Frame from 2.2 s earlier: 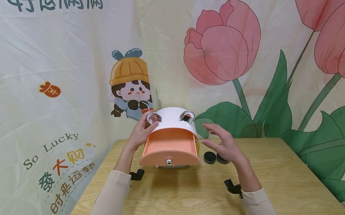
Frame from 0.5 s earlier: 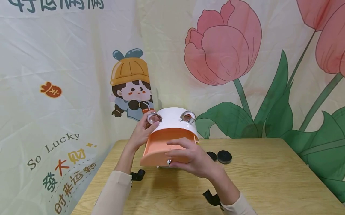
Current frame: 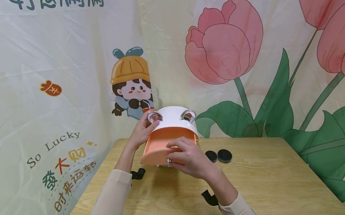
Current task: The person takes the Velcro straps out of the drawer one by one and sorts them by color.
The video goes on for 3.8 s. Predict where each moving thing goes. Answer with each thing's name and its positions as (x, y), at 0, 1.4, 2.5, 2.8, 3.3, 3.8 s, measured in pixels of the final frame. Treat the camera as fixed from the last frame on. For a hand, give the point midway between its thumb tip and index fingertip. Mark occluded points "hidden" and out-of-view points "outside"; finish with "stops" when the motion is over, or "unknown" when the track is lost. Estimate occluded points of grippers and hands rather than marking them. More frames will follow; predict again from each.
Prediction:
pink drawer with silver knob: (170, 149) (171, 143) (171, 138) stops
right hand: (159, 162) (162, 151) (163, 143) stops

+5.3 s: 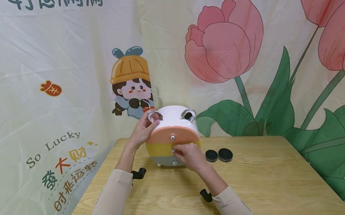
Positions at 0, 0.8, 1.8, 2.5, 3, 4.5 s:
yellow drawer with silver knob: (172, 150) (172, 150) (173, 152) (173, 153) (172, 156) (173, 160)
right hand: (163, 152) (163, 152) (163, 156) (163, 159) (162, 163) (162, 171)

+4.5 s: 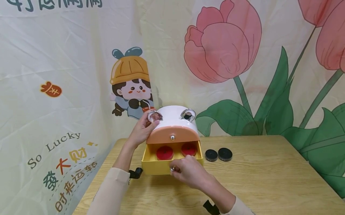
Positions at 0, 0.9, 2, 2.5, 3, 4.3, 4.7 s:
right hand: (162, 170) (163, 174) (165, 154) (161, 156) (157, 158) stops

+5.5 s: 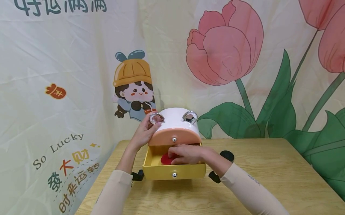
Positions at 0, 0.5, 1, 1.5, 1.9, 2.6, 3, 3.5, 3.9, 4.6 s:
red Velcro strap roll: (168, 159) (169, 158) (172, 154) (179, 150) (189, 146) (209, 143) (216, 148) (214, 158) (214, 165) (214, 169)
right hand: (162, 160) (163, 159) (167, 156) (173, 153) (183, 151) (200, 148) (207, 151) (205, 161) (204, 167) (204, 170)

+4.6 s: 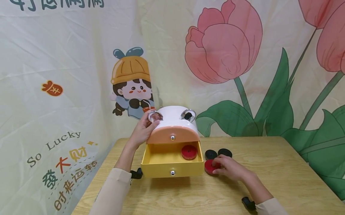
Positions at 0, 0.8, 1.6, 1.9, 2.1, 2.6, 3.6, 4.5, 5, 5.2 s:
red Velcro strap roll: (189, 152) (189, 152) (189, 152) (189, 152) (189, 152) (189, 152) (186, 153) (184, 155) stops
right hand: (202, 168) (203, 168) (199, 146) (188, 147) (182, 150) (179, 152) (174, 156) (173, 160) (173, 156) (172, 155)

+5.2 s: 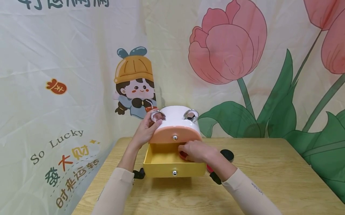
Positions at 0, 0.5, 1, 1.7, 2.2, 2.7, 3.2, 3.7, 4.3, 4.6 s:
red Velcro strap roll: (185, 155) (184, 156) (183, 156) (178, 154) (178, 152) (181, 150) (190, 147) (203, 147) (214, 149) (218, 151)
right hand: (174, 155) (174, 157) (173, 158) (168, 157) (167, 155) (171, 153) (180, 152) (192, 152) (203, 151) (205, 153)

